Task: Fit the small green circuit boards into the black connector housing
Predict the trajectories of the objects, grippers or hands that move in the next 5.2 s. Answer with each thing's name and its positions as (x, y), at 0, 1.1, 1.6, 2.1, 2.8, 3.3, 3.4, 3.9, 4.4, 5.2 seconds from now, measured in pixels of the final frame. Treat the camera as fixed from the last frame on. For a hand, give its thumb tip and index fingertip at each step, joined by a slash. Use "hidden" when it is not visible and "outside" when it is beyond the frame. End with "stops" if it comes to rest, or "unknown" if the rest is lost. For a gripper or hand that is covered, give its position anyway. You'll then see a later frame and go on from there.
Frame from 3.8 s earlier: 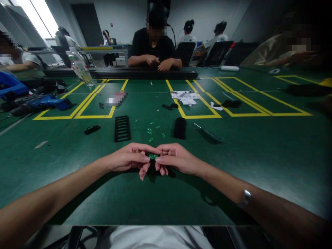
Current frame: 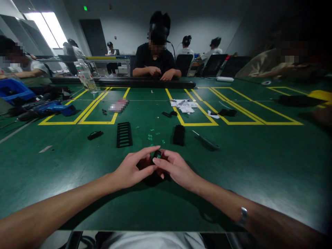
black connector housing with green circuit boards: (157, 156) (157, 159) (158, 159) (158, 160) (154, 164) stops
left hand: (155, 168)/(160, 148) (158, 171)/(162, 155) (157, 171)/(163, 154) (156, 171)/(161, 153) (162, 181)/(166, 157) (162, 180)/(167, 161) (162, 180)/(167, 161) (163, 182)/(165, 164) (160, 178)/(166, 152) (161, 177)/(166, 156)
right hand: (155, 159)/(154, 162) (154, 163)/(155, 163) (154, 163)/(153, 161) (154, 164)/(152, 164) (151, 171)/(150, 171) (151, 172)/(155, 175) (151, 171)/(155, 175) (151, 172)/(151, 173) (151, 170)/(152, 174) (153, 176)/(153, 174)

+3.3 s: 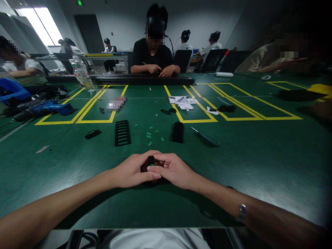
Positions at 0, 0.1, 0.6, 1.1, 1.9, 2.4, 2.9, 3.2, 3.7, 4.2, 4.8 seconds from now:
left hand: (160, 178)/(164, 158) (160, 178)/(164, 158) (160, 180)/(163, 162) (157, 176)/(164, 149) (158, 175)/(164, 153) stops

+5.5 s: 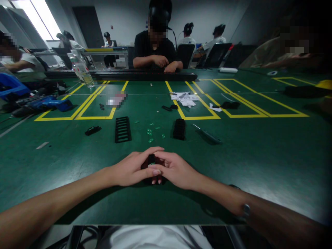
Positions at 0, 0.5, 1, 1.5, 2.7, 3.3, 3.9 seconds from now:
left hand: (159, 173)/(166, 151) (160, 170)/(166, 148) (160, 171)/(166, 148) (159, 180)/(164, 146) (158, 182)/(165, 150) (158, 177)/(163, 146) (159, 175)/(164, 150)
right hand: (148, 167)/(146, 167) (149, 165)/(147, 166) (149, 165)/(148, 167) (149, 169)/(148, 169) (150, 173)/(153, 174) (149, 169)/(150, 171) (151, 173)/(151, 171)

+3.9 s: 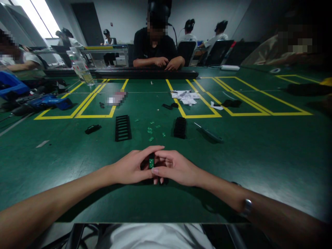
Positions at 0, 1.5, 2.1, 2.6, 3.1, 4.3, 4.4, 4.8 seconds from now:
black connector housing with green circuit boards: (151, 162) (157, 156) (155, 158) stops
left hand: (159, 174)/(164, 148) (153, 165)/(163, 149) (150, 161)/(163, 155) (148, 161)/(161, 162) (148, 161)/(159, 158) (155, 174)/(166, 147) (156, 172)/(166, 147) (152, 170)/(167, 148)
right hand: (151, 172)/(151, 169) (155, 160)/(153, 155) (153, 163)/(149, 153) (151, 167)/(150, 160) (151, 167)/(151, 164) (150, 166)/(150, 167) (150, 166)/(150, 167) (150, 165)/(151, 170)

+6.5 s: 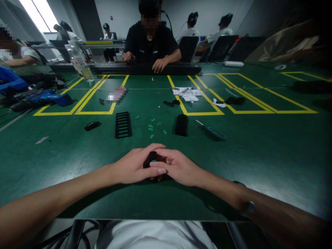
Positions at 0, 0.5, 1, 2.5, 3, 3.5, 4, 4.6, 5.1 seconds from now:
left hand: (163, 173)/(167, 148) (162, 172)/(168, 148) (162, 172)/(168, 148) (155, 162)/(158, 150) stops
right hand: (150, 164)/(149, 165) (150, 164)/(151, 166) (149, 163)/(149, 165) (158, 147)/(153, 155) stops

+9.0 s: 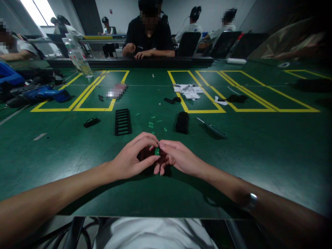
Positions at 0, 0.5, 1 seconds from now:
right hand: (158, 144)/(154, 151) (156, 151)/(154, 153) (152, 154)/(154, 154)

